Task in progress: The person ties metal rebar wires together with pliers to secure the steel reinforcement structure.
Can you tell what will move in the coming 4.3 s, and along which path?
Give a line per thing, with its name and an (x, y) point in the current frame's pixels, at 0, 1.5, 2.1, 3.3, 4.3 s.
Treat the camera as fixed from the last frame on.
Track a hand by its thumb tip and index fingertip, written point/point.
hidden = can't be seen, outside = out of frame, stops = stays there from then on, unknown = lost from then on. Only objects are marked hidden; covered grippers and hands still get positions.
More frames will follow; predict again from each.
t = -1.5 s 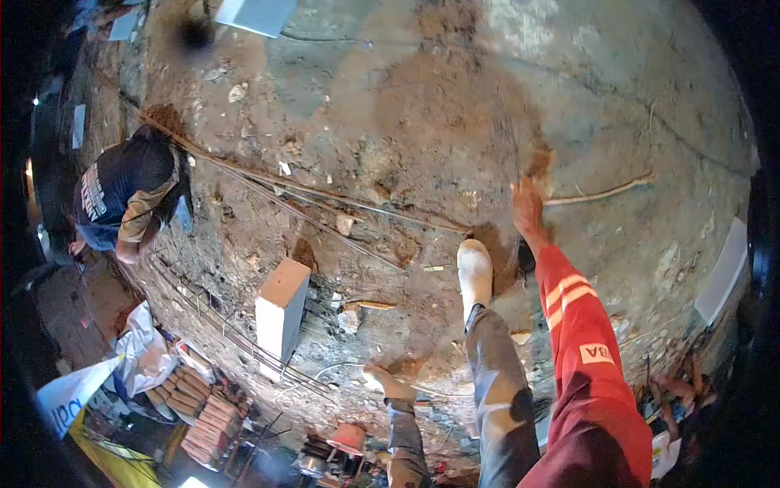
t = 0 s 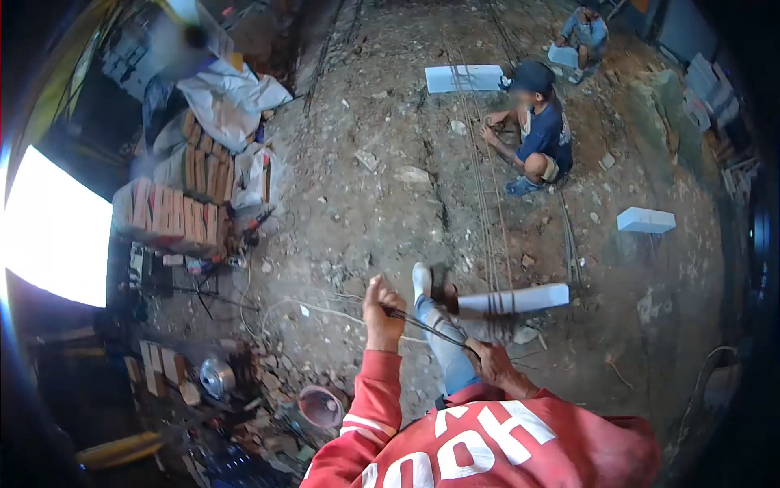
long-handled steel pliers: (456, 334) (395, 23) (362, 12) (402, 50) outside
bundle of thin tie wires: (412, 318) hidden (355, 11) (363, 12) outside
left hand: (377, 284)/(385, 284) (324, 83)/(323, 86) (338, 18)/(342, 22) (361, 15)/(363, 14) outside
right hand: (466, 351)/(468, 347) (393, 23)/(394, 27) (360, 12)/(363, 12) (395, 49)/(394, 52) outside

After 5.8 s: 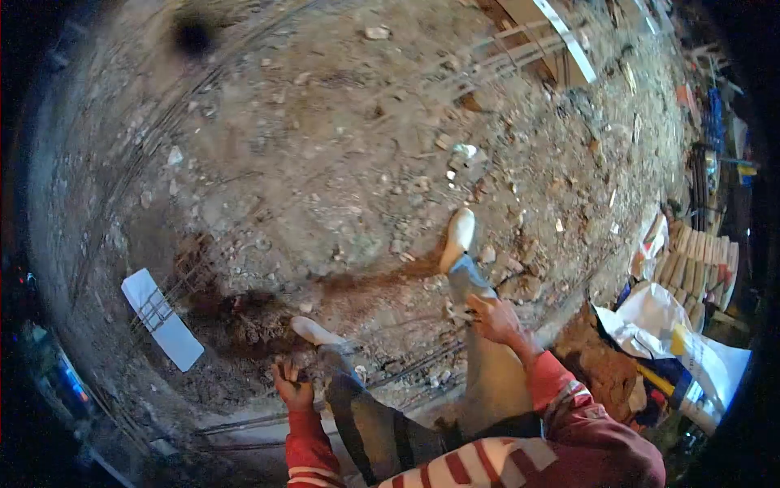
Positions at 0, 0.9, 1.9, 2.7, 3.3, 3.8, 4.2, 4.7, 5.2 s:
long-handled steel pliers: (464, 314) (548, 216) (611, 171) (658, 145) (607, 126) (593, 112) (606, 115) stops
bundle of thin tie wires: hidden (569, 149) (621, 140) (670, 125) (613, 115) (606, 106) (600, 98) stops
single thin tie wire: hidden hidden hidden hidden hidden hidden hidden (587, 72) (611, 74)
left hand: (273, 367)/(280, 358) (512, 126)/(522, 133) (604, 126)/(607, 132) (576, 79)/(572, 76) (564, 49)/(558, 46) (563, 47)/(555, 45) (562, 46)/(550, 43) (578, 49)/(574, 47) (611, 72)/(607, 68)
right hand: (475, 321)/(471, 302) (564, 220)/(557, 196) (623, 172)/(614, 157) (654, 135)/(653, 138) (602, 127)/(606, 124) (586, 108)/(588, 104) (602, 113)/(605, 113) (591, 77)/(589, 75) (638, 97)/(635, 96)

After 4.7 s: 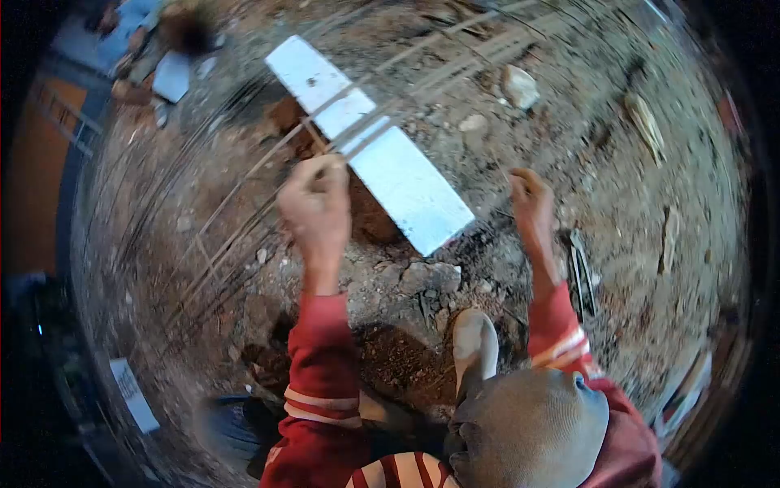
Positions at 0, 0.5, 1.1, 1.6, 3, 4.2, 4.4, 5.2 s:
single thin tie wire: (503, 174) (488, 200) (405, 211) (350, 230) (333, 188) (349, 157) (348, 155) (351, 161)
left hand: (338, 167)/(338, 164) (483, 191)/(474, 177) (344, 147)/(373, 154) (351, 216)/(349, 212) (326, 178)/(317, 173) (332, 176)/(326, 162) (330, 176)/(325, 163) (339, 180)/(329, 173)
right hand: (515, 184)/(512, 179) (646, 228)/(637, 222) (466, 246)/(461, 229) (372, 247)/(356, 236) (339, 208)/(340, 205) (342, 206)/(341, 185) (344, 203)/(341, 186) (349, 194)/(340, 195)

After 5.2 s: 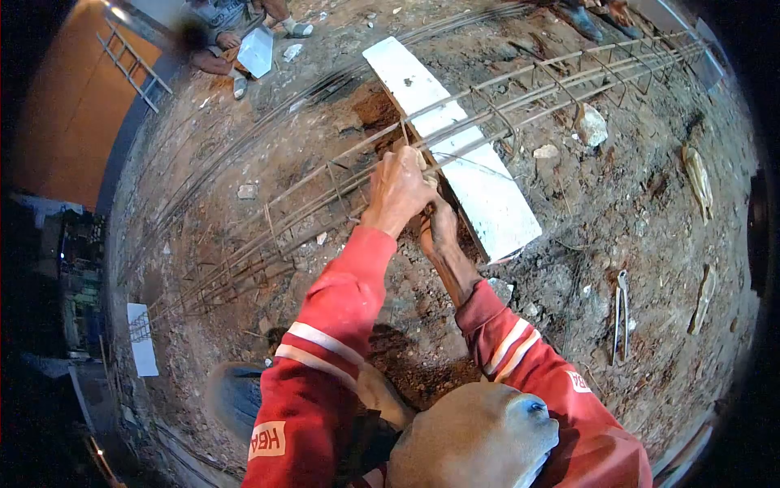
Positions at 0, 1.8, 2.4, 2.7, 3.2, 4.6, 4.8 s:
single thin tie wire: (436, 161) (423, 182) (427, 184) (424, 183) (417, 200) (434, 177) (434, 173)
left hand: (425, 175)/(416, 167) (420, 178)/(410, 175) (401, 205)/(402, 200) (434, 218)/(435, 203) (408, 217)/(413, 223) (423, 178)/(423, 169) (430, 175)/(423, 160)
right hand: (427, 193)/(417, 192) (423, 211)/(424, 207) (426, 240)/(430, 207) (428, 223)/(434, 203) (428, 255)/(424, 242) (434, 192)/(441, 179) (438, 184)/(445, 178)

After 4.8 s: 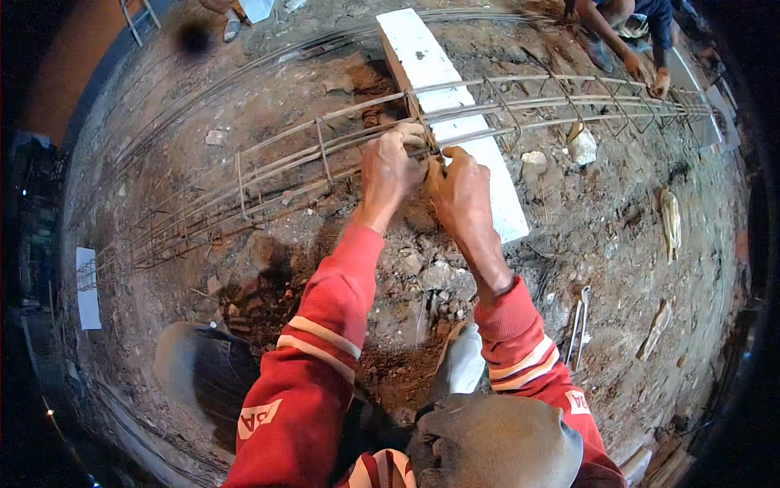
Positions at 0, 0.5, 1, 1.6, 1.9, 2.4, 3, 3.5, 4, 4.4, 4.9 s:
long-handled steel pliers: (579, 327) (579, 327) (579, 327) (579, 327) (579, 327) (579, 327) (579, 327) (581, 313) (500, 159) (460, 152) (442, 178)
single thin tie wire: (434, 151) (432, 153) (434, 161) (436, 160) (434, 157) (440, 162) (440, 193) (437, 167) (440, 156) (451, 153) (443, 154)
left hand: (428, 153)/(425, 135) (427, 155)/(421, 139) (422, 156)/(423, 142) (427, 155)/(425, 140) (425, 164)/(427, 154) (433, 157)/(429, 150) (430, 149)/(439, 154) (441, 165)/(440, 167) (411, 170)/(413, 170) (432, 145)/(441, 150) (434, 144)/(442, 150)
right hand: (438, 163)/(444, 158) (439, 165)/(440, 157) (445, 175)/(443, 167) (444, 173)/(447, 157) (436, 189)/(442, 187) (466, 182)/(467, 181) (517, 275)/(524, 267) (574, 335)/(589, 320) (558, 188)/(530, 157) (528, 167)/(496, 152) (472, 231)/(481, 202)

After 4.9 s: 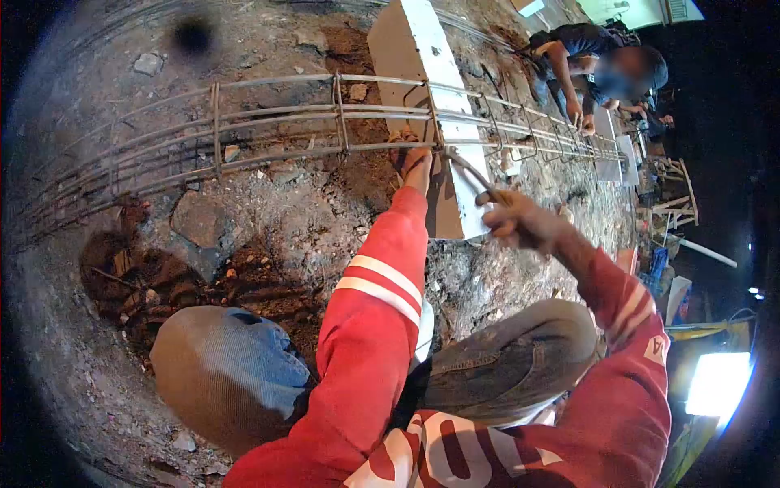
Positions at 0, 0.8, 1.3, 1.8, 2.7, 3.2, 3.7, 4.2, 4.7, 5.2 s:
long-handled steel pliers: (477, 178) (489, 180) (488, 174) (470, 199) (494, 162) (488, 185) (433, 206) (461, 208) (472, 212) (474, 211)
left hand: (417, 134)/(416, 139) (415, 131)/(414, 137) (418, 135)/(417, 141) (422, 140)/(419, 146) (418, 133)/(416, 140) (419, 129)/(416, 136) (416, 128)/(413, 135) (393, 140)/(391, 147) (454, 158)/(444, 169) (462, 158)/(447, 167)
right hand: (482, 224)/(480, 200) (516, 225)/(527, 199) (533, 207)/(527, 182) (475, 243)/(488, 225) (537, 193)/(546, 174) (504, 228)/(522, 224) (420, 245)/(426, 242) (456, 264)/(461, 257) (482, 242)/(478, 245) (477, 244)/(481, 257)

